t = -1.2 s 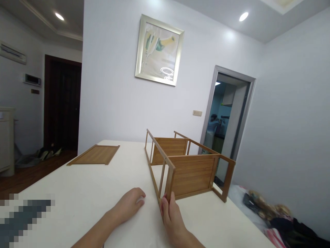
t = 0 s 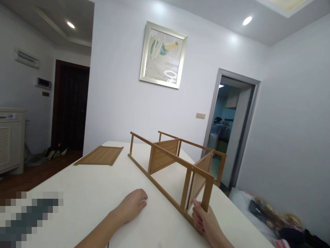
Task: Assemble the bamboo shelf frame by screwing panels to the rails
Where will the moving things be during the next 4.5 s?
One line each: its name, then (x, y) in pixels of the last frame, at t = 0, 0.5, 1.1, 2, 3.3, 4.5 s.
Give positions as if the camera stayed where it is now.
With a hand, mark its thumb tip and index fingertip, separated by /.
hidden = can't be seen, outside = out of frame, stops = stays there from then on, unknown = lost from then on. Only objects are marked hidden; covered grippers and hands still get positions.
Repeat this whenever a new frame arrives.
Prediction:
bamboo shelf frame: (177, 169) (176, 169) (167, 170) (159, 174) (161, 176) (162, 177)
left hand: (144, 202)/(147, 199) (143, 199)/(146, 193) (140, 196)/(144, 188) (141, 209)/(143, 213) (123, 220)/(119, 226) (107, 236)/(110, 245)
right hand: (194, 197)/(201, 216) (210, 198)/(217, 215) (222, 202)/(233, 217) (221, 190)/(224, 200) (177, 227)/(172, 212) (178, 222)/(173, 224)

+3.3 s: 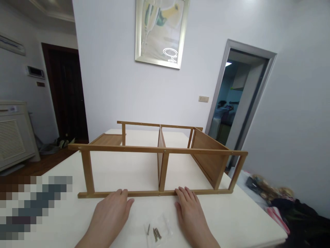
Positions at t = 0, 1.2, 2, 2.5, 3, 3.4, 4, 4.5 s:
silver hex key: hidden hidden (145, 212) (145, 208) (144, 208) (146, 211) (152, 215) (156, 211)
left hand: (129, 196)/(126, 201) (117, 209)/(120, 215) (149, 202)/(146, 205) (145, 200)/(145, 200) (145, 201)/(145, 201) (149, 203)/(148, 207) (156, 209)/(156, 204) (160, 211)/(159, 206)
right hand: (179, 201)/(175, 189) (180, 197)/(176, 198) (182, 197)/(177, 195) (180, 205)/(178, 204) (180, 205)/(181, 199) (182, 211)/(180, 199) (183, 215)/(182, 202) (183, 214)/(181, 201)

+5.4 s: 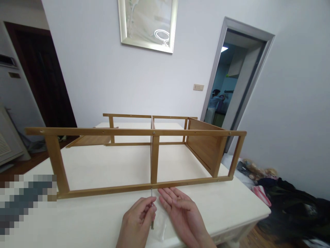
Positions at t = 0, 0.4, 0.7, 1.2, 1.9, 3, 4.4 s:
left hand: (156, 203)/(157, 199) (157, 204)/(161, 199) (157, 205)/(161, 200) (154, 203)/(153, 203) (154, 203)/(151, 206) (152, 204)/(152, 199) (153, 202)/(149, 210)

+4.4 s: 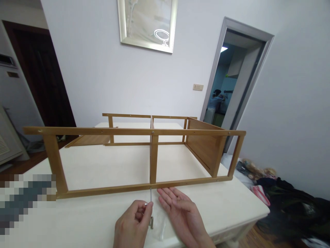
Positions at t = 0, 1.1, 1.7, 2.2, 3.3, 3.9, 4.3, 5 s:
left hand: (152, 202)/(149, 210) (151, 209)/(155, 196) (151, 207)/(157, 199) (155, 204)/(159, 201) (156, 199)/(153, 216) (156, 200)/(152, 216) (154, 202)/(150, 215) (156, 201)/(153, 214)

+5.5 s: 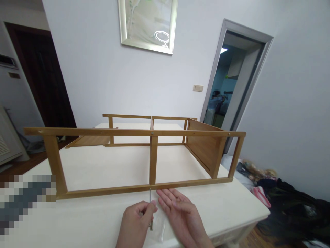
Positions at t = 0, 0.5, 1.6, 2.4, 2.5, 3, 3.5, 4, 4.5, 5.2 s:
left hand: (156, 200)/(155, 213) (155, 200)/(154, 217) (157, 202)/(154, 213) (156, 202)/(154, 215) (156, 202)/(154, 216) (155, 203)/(151, 217) (155, 204)/(152, 217) (156, 202)/(152, 216) (155, 200)/(153, 219) (154, 200)/(154, 219)

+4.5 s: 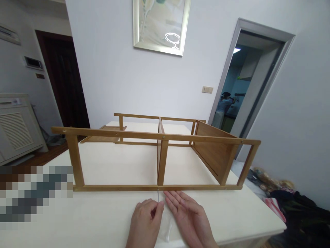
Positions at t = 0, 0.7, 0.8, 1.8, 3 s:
silver hex key: (158, 198) (158, 198) (157, 197) (158, 197) (148, 193)
left hand: (161, 200)/(159, 219) (161, 200)/(160, 219) (161, 199)/(160, 218) (159, 202)/(158, 219) (150, 191)/(150, 202)
right hand: (182, 200)/(181, 194) (183, 201)/(181, 194) (183, 201)/(181, 194) (181, 200)/(181, 194) (179, 188)/(178, 194)

